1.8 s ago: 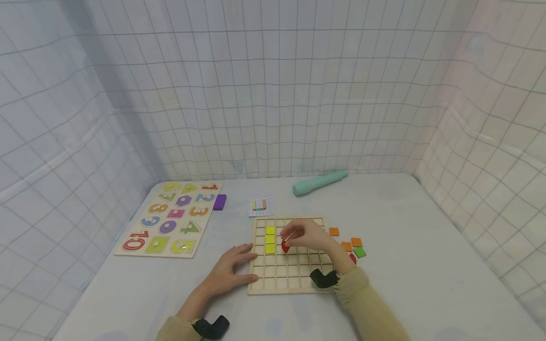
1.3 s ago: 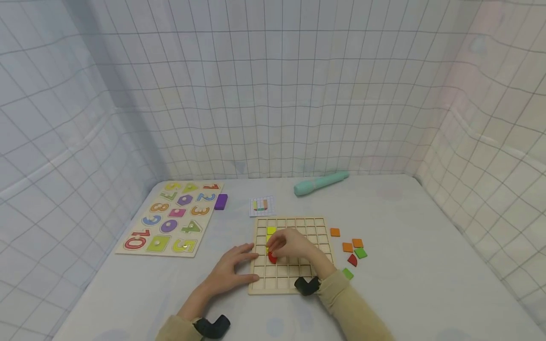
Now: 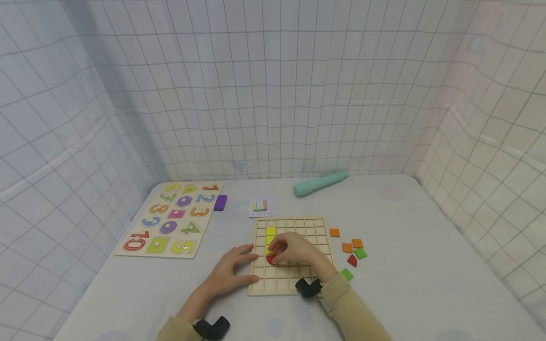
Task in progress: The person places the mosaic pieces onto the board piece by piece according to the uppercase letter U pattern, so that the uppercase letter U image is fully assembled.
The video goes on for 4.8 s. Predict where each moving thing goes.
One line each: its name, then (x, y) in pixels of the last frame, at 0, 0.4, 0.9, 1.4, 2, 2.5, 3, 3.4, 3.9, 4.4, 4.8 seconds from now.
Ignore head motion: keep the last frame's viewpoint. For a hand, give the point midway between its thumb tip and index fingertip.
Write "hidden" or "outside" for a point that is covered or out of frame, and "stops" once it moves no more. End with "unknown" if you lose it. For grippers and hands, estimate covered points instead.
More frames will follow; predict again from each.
green square mosaic piece: (347, 275) (347, 275) (347, 275) (347, 275) (347, 275) (347, 275) (347, 275) (345, 275) (345, 268) (346, 259) (337, 248)
right hand: (263, 255) (288, 241) (322, 239) (335, 252) (338, 267) (338, 270) (337, 273) (337, 275) (337, 269) (337, 259) (327, 249)

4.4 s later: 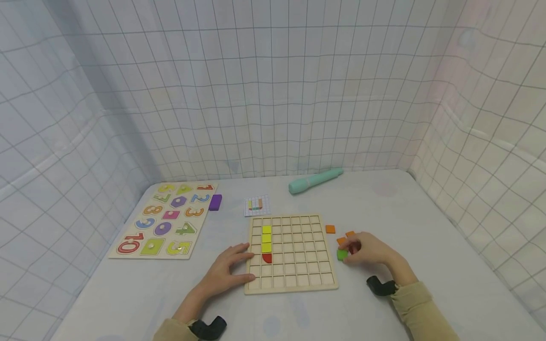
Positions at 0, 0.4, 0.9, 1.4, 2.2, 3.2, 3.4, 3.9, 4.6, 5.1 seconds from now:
green square mosaic piece: (342, 255) (333, 245) (293, 244) (279, 258) stops
right hand: (333, 256) (323, 245) (283, 245) (269, 258) (268, 256) (318, 223) (332, 223) (347, 229) (349, 235) (349, 240)

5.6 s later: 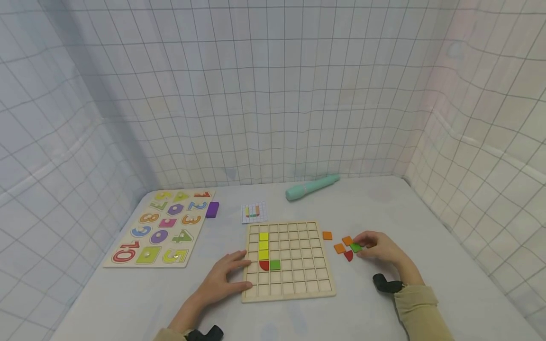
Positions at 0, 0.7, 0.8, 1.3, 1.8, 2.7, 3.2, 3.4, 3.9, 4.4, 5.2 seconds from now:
green square mosaic piece: (356, 247) (356, 247) (356, 247) (358, 247) (358, 245) (336, 235) (300, 242) (291, 247) (288, 256) (287, 260) (286, 263)
right hand: (346, 247) (348, 247) (348, 247) (349, 247) (349, 245) (327, 236) (291, 242) (282, 246) (279, 256) (278, 260) (278, 263)

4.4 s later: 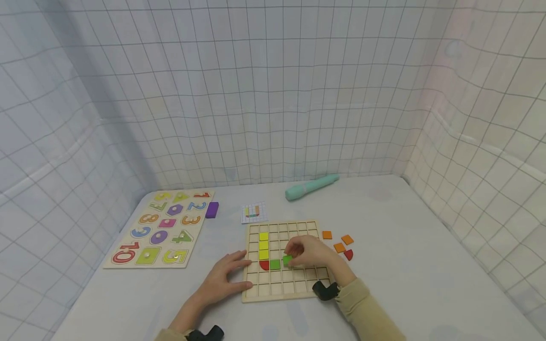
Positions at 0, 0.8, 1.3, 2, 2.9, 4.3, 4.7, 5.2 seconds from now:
right hand: (278, 260) (278, 262) (278, 262) (301, 240) (336, 242) (340, 251) stops

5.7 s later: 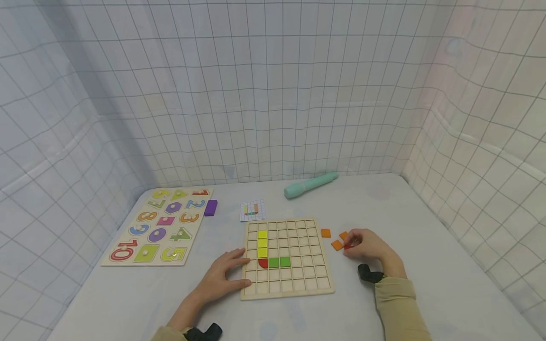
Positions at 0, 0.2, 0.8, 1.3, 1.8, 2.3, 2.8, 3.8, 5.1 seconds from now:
red quarter-circle mosaic piece: (348, 246) (347, 245) (321, 239) (299, 250) (296, 256) stops
right hand: (336, 249) (335, 247) (308, 241) (286, 252) (283, 259) (283, 259) (294, 242) (330, 222) (334, 232)

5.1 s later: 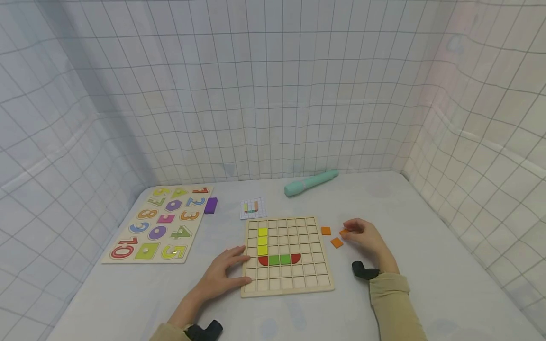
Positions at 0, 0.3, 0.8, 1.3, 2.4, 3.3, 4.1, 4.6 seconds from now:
orange square mosaic piece: (345, 233) (345, 232) (344, 232) (344, 232) (299, 230) (294, 248) stops
right hand: (334, 230) (334, 231) (335, 232) (336, 229) (292, 229) (286, 246) (290, 240) (304, 225)

